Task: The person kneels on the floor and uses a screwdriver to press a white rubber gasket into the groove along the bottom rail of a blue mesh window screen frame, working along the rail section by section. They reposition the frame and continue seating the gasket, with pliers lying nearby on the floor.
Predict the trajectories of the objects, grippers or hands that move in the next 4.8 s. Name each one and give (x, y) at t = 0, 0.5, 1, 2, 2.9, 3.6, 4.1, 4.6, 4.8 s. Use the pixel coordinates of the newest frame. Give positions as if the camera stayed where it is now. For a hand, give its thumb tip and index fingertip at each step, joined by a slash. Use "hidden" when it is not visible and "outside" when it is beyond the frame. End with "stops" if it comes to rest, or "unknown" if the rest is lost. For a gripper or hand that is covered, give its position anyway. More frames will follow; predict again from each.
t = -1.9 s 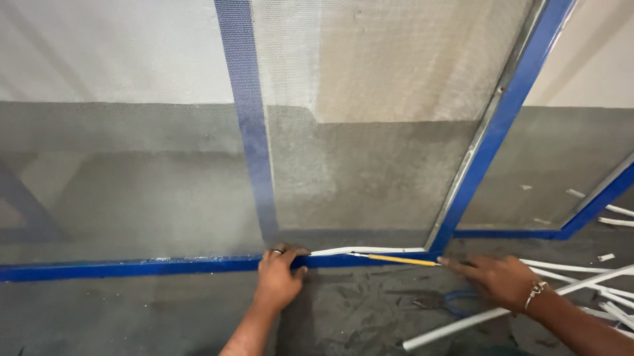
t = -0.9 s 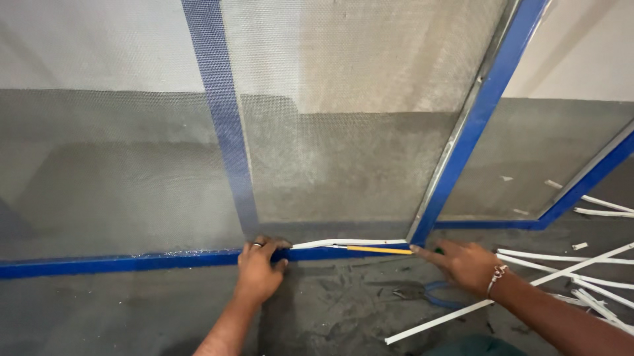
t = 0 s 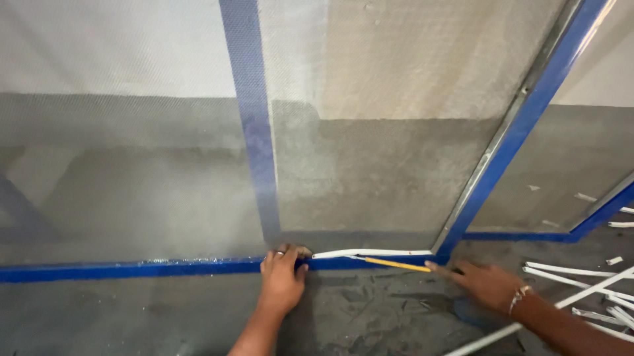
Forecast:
green-handled screwdriver with yellow shaft: (416, 268) (416, 262) (413, 263) (414, 261) (477, 237) (453, 243) (437, 245) (432, 244) (428, 241)
blue mesh screen frame: (258, 133) (258, 133) (258, 133) (258, 133) (275, 127) (267, 126) (254, 128) (248, 130) (231, 128)
white gasket strip: (365, 251) (365, 251) (365, 251) (365, 251) (365, 251) (330, 253) (318, 239) (327, 236) (366, 223)
left hand: (305, 266)/(307, 254) (308, 259)/(307, 254) (306, 261)/(306, 256) (311, 258)/(311, 253) (321, 255)/(320, 244) (313, 263)/(311, 250) (327, 268)/(314, 238) (311, 245)/(289, 223) (371, 256)/(358, 223)
right hand: (474, 286)/(435, 262) (472, 277)/(430, 258) (472, 284)/(430, 262) (464, 276)/(439, 258) (434, 248)/(441, 238) (412, 251)/(421, 234) (393, 258)/(403, 238) (388, 254)/(390, 240) (387, 251)/(388, 239)

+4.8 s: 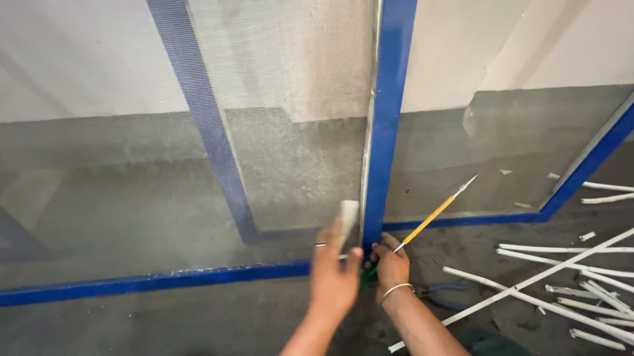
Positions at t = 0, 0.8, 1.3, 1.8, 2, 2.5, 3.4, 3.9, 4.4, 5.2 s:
green-handled screwdriver with yellow shaft: (415, 232) (508, 211) (536, 238) (294, 265) (265, 273) (269, 270) (272, 270) (277, 257) (279, 265) (299, 243)
blue mesh screen frame: (196, 138) (213, 158) stops
white gasket strip: (347, 220) (351, 289) (464, 233) stops
left hand: (354, 251)/(339, 220) (359, 291)/(362, 275) (434, 251)/(429, 222) (258, 286)/(252, 267) (225, 284)/(217, 267) (230, 279)/(225, 267) (232, 276)/(226, 267) (235, 264)/(225, 254) (245, 267)/(236, 257) (277, 217)/(270, 204)
right hand: (376, 245)/(376, 233) (465, 221)/(463, 210) (484, 213)/(473, 205) (416, 216)/(409, 215) (409, 219)/(405, 216) (405, 229)/(401, 226) (404, 232)/(398, 230) (404, 234)/(396, 231) (403, 234)/(392, 230) (400, 233)/(390, 230)

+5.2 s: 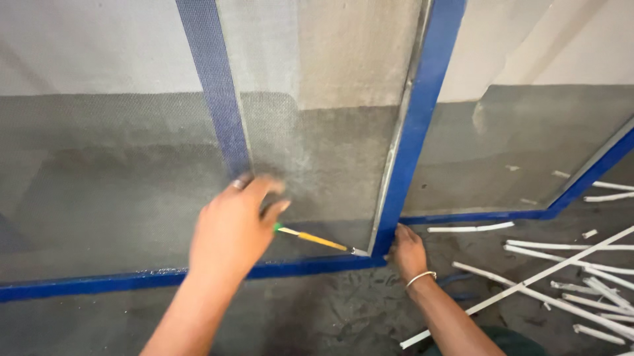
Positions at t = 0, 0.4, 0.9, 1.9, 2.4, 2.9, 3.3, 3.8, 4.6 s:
green-handled screwdriver with yellow shaft: (305, 236) (423, 230) (350, 225) (279, 261) (276, 255) (313, 232) (297, 238) (196, 288) hidden
short white gasket piece: (361, 252) (361, 252) (361, 252) (361, 252) (358, 249) (351, 250) (343, 250) (330, 251) hidden
left hand: (283, 208)/(275, 195) (551, 166)/(526, 164) (310, 152)/(315, 151) (251, 259)/(230, 271) (344, 250)/(335, 243) (349, 254)/(347, 249) (351, 254)/(349, 253) (302, 257)/(302, 254) unknown
right hand: (400, 227)/(389, 223) (411, 208)/(397, 203) (376, 233)/(380, 216) (373, 223)/(379, 213) (370, 230)/(378, 220) (359, 232)/(375, 216) (359, 233)/(379, 218) (370, 233)/(378, 221) (368, 112)/(375, 83)

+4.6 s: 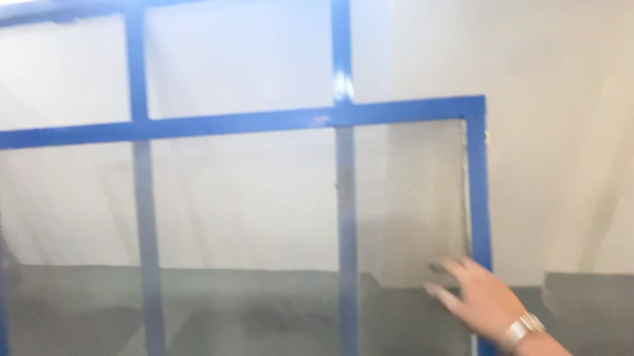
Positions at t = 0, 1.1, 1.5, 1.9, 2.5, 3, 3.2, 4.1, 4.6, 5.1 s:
blue mesh screen frame: (243, 242) (279, 256) (347, 251) (375, 282) (395, 279) (383, 279) (389, 290) stops
right hand: (439, 293)/(440, 268) outside (410, 335)/(421, 308) outside outside (629, 332)/outside outside outside outside outside

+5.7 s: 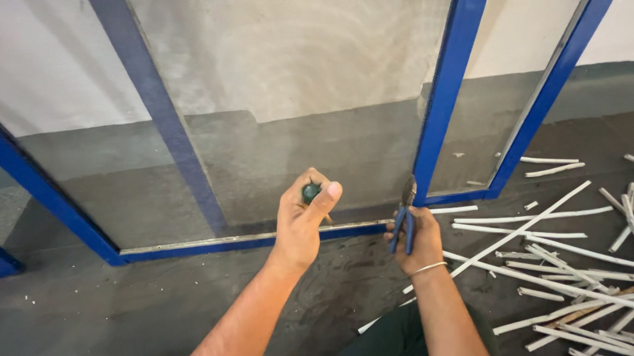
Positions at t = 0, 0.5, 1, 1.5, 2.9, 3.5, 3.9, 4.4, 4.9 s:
green-handled screwdriver with yellow shaft: (322, 208) (324, 212) (374, 229) (381, 219) (381, 196) (382, 181) (372, 199) (359, 232) (382, 300)
blue-handled pliers: (406, 214) (408, 213) (408, 222) (512, 204) (466, 176) (457, 164) (454, 288) stops
left hand: (334, 185)/(327, 201) (335, 181)/(327, 198) (399, 236)/(381, 232) (454, 214)/(437, 207) (429, 166)/(412, 160) (400, 179)/(386, 172) (322, 247)/(316, 222) (323, 249)/(316, 224) (320, 252)/(316, 222)
right hand: (413, 209)/(403, 211) (414, 209)/(406, 211) (410, 220)/(404, 215) (526, 204)/(530, 191) (477, 201)/(484, 183) (455, 196)/(459, 185) (452, 244)/(458, 230) (366, 233)/(360, 229) (369, 332)/(362, 315)

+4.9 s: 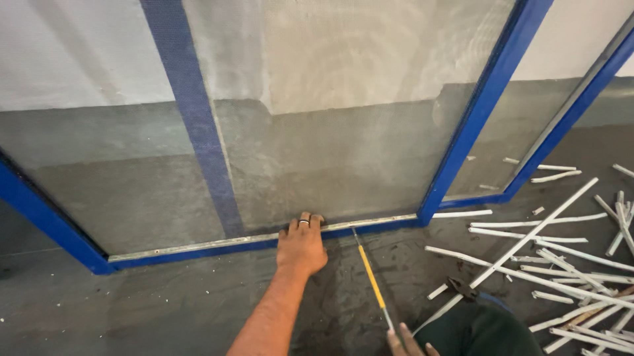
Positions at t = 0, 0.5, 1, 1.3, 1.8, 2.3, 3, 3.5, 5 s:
green-handled screwdriver with yellow shaft: (378, 297) (400, 230) (413, 254) (398, 276) (410, 234) (387, 262) (401, 266) (414, 259) (392, 253)
left hand: (323, 251)/(318, 219) (321, 251)/(316, 220) (308, 251)/(308, 218) (304, 255)/(304, 222) (306, 244)/(301, 225) (289, 240)/(281, 229) (300, 245)/(293, 231) (309, 240)/(295, 229) (276, 249)/(266, 230)
right hand: (371, 330)/(363, 313) (451, 246)/(436, 229) (473, 299)/(451, 265) (427, 302)/(416, 279) (458, 247)/(445, 234) (425, 281)/(411, 263) (432, 285)/(415, 267) (459, 276)/(435, 256) (425, 277)/(410, 255)

